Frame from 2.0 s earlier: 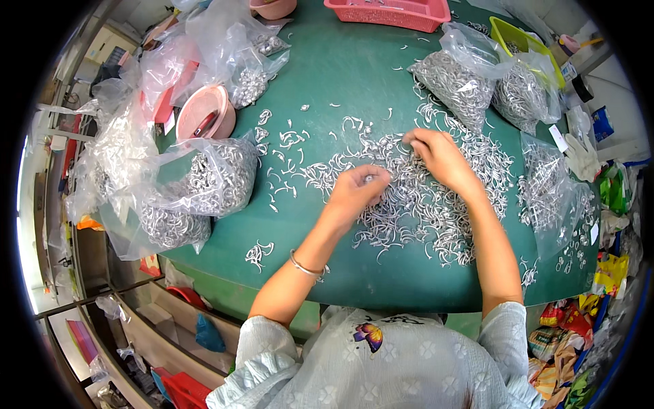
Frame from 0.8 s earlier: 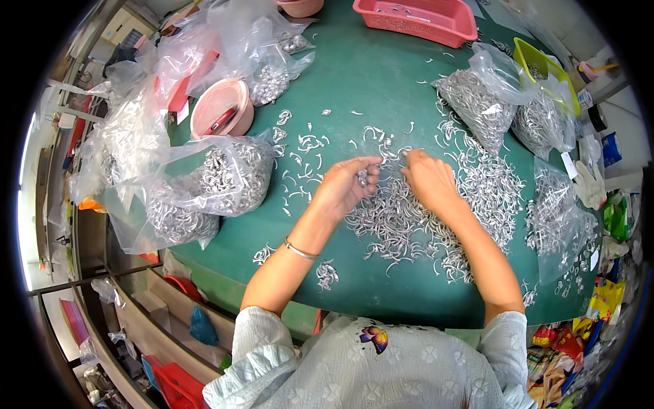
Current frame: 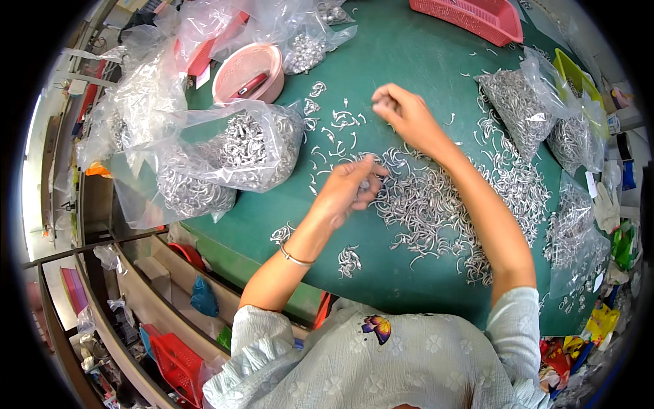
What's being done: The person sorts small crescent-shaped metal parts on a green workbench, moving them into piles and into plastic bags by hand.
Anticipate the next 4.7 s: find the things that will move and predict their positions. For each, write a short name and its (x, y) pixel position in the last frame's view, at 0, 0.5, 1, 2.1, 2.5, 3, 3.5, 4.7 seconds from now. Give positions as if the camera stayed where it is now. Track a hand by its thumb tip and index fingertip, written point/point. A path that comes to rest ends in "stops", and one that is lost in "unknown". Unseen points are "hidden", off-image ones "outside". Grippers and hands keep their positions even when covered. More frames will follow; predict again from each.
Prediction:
handful of small silver metal pieces: (364, 185) (362, 220) (380, 236) hidden hidden hidden hidden hidden
large heap of crescent metal parts: (450, 204) (468, 194) (469, 194) (469, 194) (469, 194) (470, 197) (475, 188) (470, 191)
left hand: (371, 157)/(386, 173) (369, 195)/(385, 195) (386, 214)/(400, 208) (272, 7)/(272, 5) (279, 5)/(280, 8) (452, 136)/(455, 108) (416, 237)/(429, 225) (418, 242)/(432, 224)
right hand: (375, 112)/(375, 108) (425, 213)/(426, 198) (427, 200)/(432, 189) (446, 259)/(447, 250) (465, 258)/(469, 252) (437, 257)/(451, 232) (487, 255)/(495, 248) (456, 262)/(459, 263)

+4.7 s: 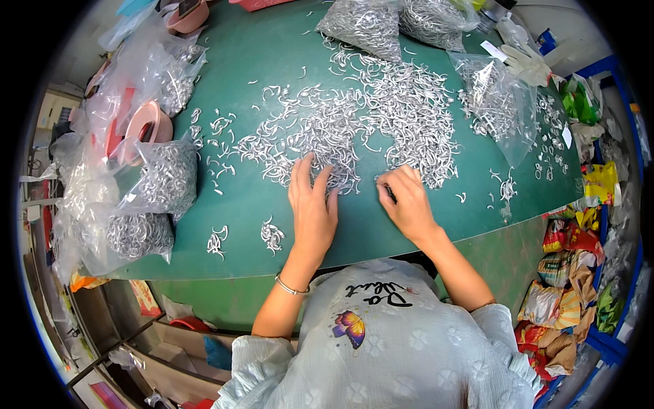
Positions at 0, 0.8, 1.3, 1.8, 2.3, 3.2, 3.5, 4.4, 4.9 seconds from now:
left hand: (331, 190)/(330, 166) (346, 192)/(350, 175) (364, 201)/(366, 183) (353, 204)/(353, 186) (354, 204)/(358, 188) (355, 201)/(347, 169) (344, 163)/(345, 147) (330, 209)/(327, 186) (346, 170)/(351, 156)
right hand: (381, 188)/(382, 186) (433, 174)/(435, 166) (395, 200)/(398, 195) (386, 202)/(392, 197) (463, 199)/(461, 202) (411, 168)/(422, 133) (382, 166)/(382, 156) (430, 135)/(433, 129) (386, 160)/(390, 144)

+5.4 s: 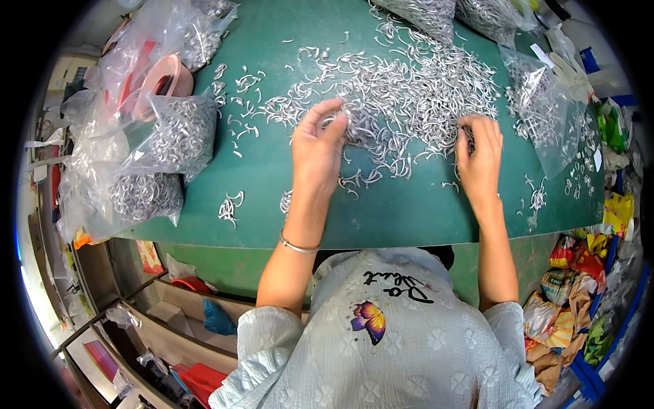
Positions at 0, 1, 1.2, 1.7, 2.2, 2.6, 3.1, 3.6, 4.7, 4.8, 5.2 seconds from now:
crescent metal part: hidden hidden hidden (387, 204) (327, 207) (339, 212) (346, 214) (251, 222) (266, 184) stops
crescent metal part: hidden hidden (387, 196) (422, 185) (356, 205) (371, 204) (408, 190) (306, 202) hidden hidden hidden
left hand: (346, 120)/(343, 102) (340, 216)/(337, 194) (353, 228)/(349, 208) (383, 209)/(381, 201) (326, 213)/(317, 208) (347, 222)/(330, 205) (340, 225)/(339, 216) (253, 234)/(247, 227) (400, 221)/(409, 194) (378, 205)/(382, 178) (367, 191)/(361, 156)
right hand: (455, 133)/(457, 125) (395, 184)/(398, 177) (397, 196)/(399, 191) (424, 192)/(427, 189) (367, 213)/(361, 204) (376, 207)/(377, 200) (410, 195)/(411, 190) (314, 206)/(311, 198) (485, 195)/(481, 189) (521, 192)/(520, 185) (528, 193)/(534, 185)

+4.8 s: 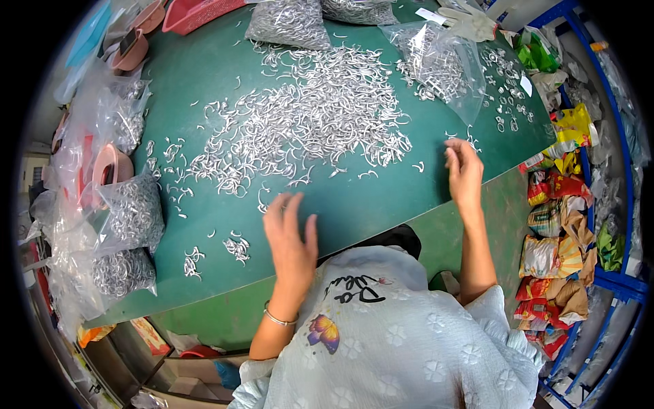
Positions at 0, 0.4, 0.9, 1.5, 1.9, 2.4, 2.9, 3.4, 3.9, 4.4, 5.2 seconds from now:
left hand: (310, 218)/(301, 193) (300, 210)/(282, 182) (318, 192)/(321, 167) (291, 178)/(288, 165) (283, 209)/(270, 187) (288, 220)/(279, 204) (325, 226)/(316, 204) (347, 220)/(343, 208) (343, 232)/(339, 218) (336, 247)/(332, 237) (334, 246)/(341, 229)
right hand: (450, 151)/(446, 144) (456, 148)/(459, 139) (343, 201)/(334, 189) (375, 147)/(372, 139) (350, 175)/(350, 164) (344, 182)/(341, 172) (348, 192)/(349, 188) (349, 189)/(350, 182) (312, 194)/(314, 190) (334, 233)/(327, 225) (360, 185)/(374, 146)

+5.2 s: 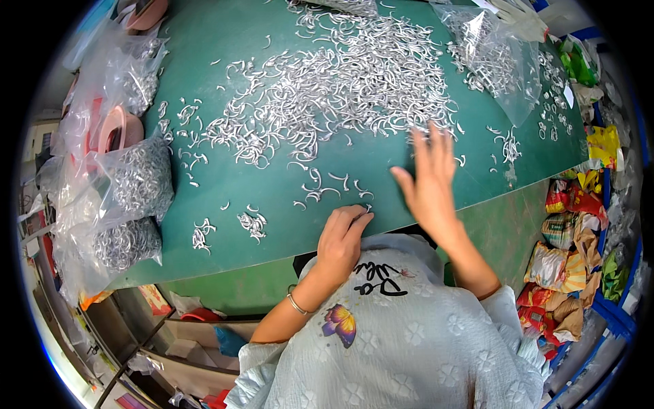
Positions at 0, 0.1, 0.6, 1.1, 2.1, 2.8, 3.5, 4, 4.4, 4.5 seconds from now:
left hand: (357, 230)/(367, 213) (360, 229)/(370, 213) (376, 229)/(389, 214) (385, 230)/(399, 219) (386, 204)/(397, 190) (429, 189)/(442, 167) (378, 181)/(396, 162) (378, 162)/(389, 142) (364, 143)/(370, 121) (376, 160)/(382, 140)
right hand: (394, 169)/(415, 130) (367, 181)/(380, 139) (427, 142)/(431, 134) (417, 173)/(415, 164) (483, 176)/(486, 174) (452, 162)/(455, 148) (393, 120)/(400, 105) (418, 129)/(422, 113) (433, 144)/(436, 140) (433, 144)/(438, 139)

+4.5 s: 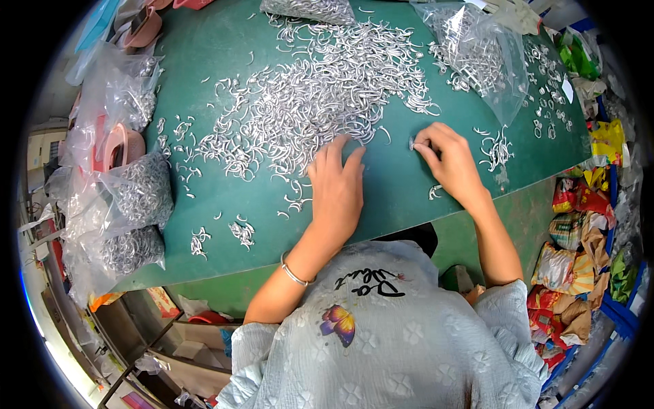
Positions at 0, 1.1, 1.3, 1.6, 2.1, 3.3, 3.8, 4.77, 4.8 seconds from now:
small bunch of crescent metal parts: hidden (392, 155) (399, 161) (407, 137) (414, 138) hidden (362, 202) (369, 195) (372, 197)
left hand: (357, 168)/(362, 148) (373, 206)/(378, 197) (368, 215)/(372, 206) (362, 221)/(371, 205) (361, 213)/(368, 201) (352, 214)/(357, 199) (340, 209)/(341, 193) (318, 225)/(318, 212) (318, 225)/(318, 211)
right hand: (417, 149)/(421, 144) (394, 162)/(388, 148) (406, 143)/(406, 124) (413, 143)/(413, 134) (417, 150)/(421, 126) (383, 177)/(385, 175) (371, 193)/(375, 186) (381, 211)/(374, 197) (384, 210)/(378, 196)

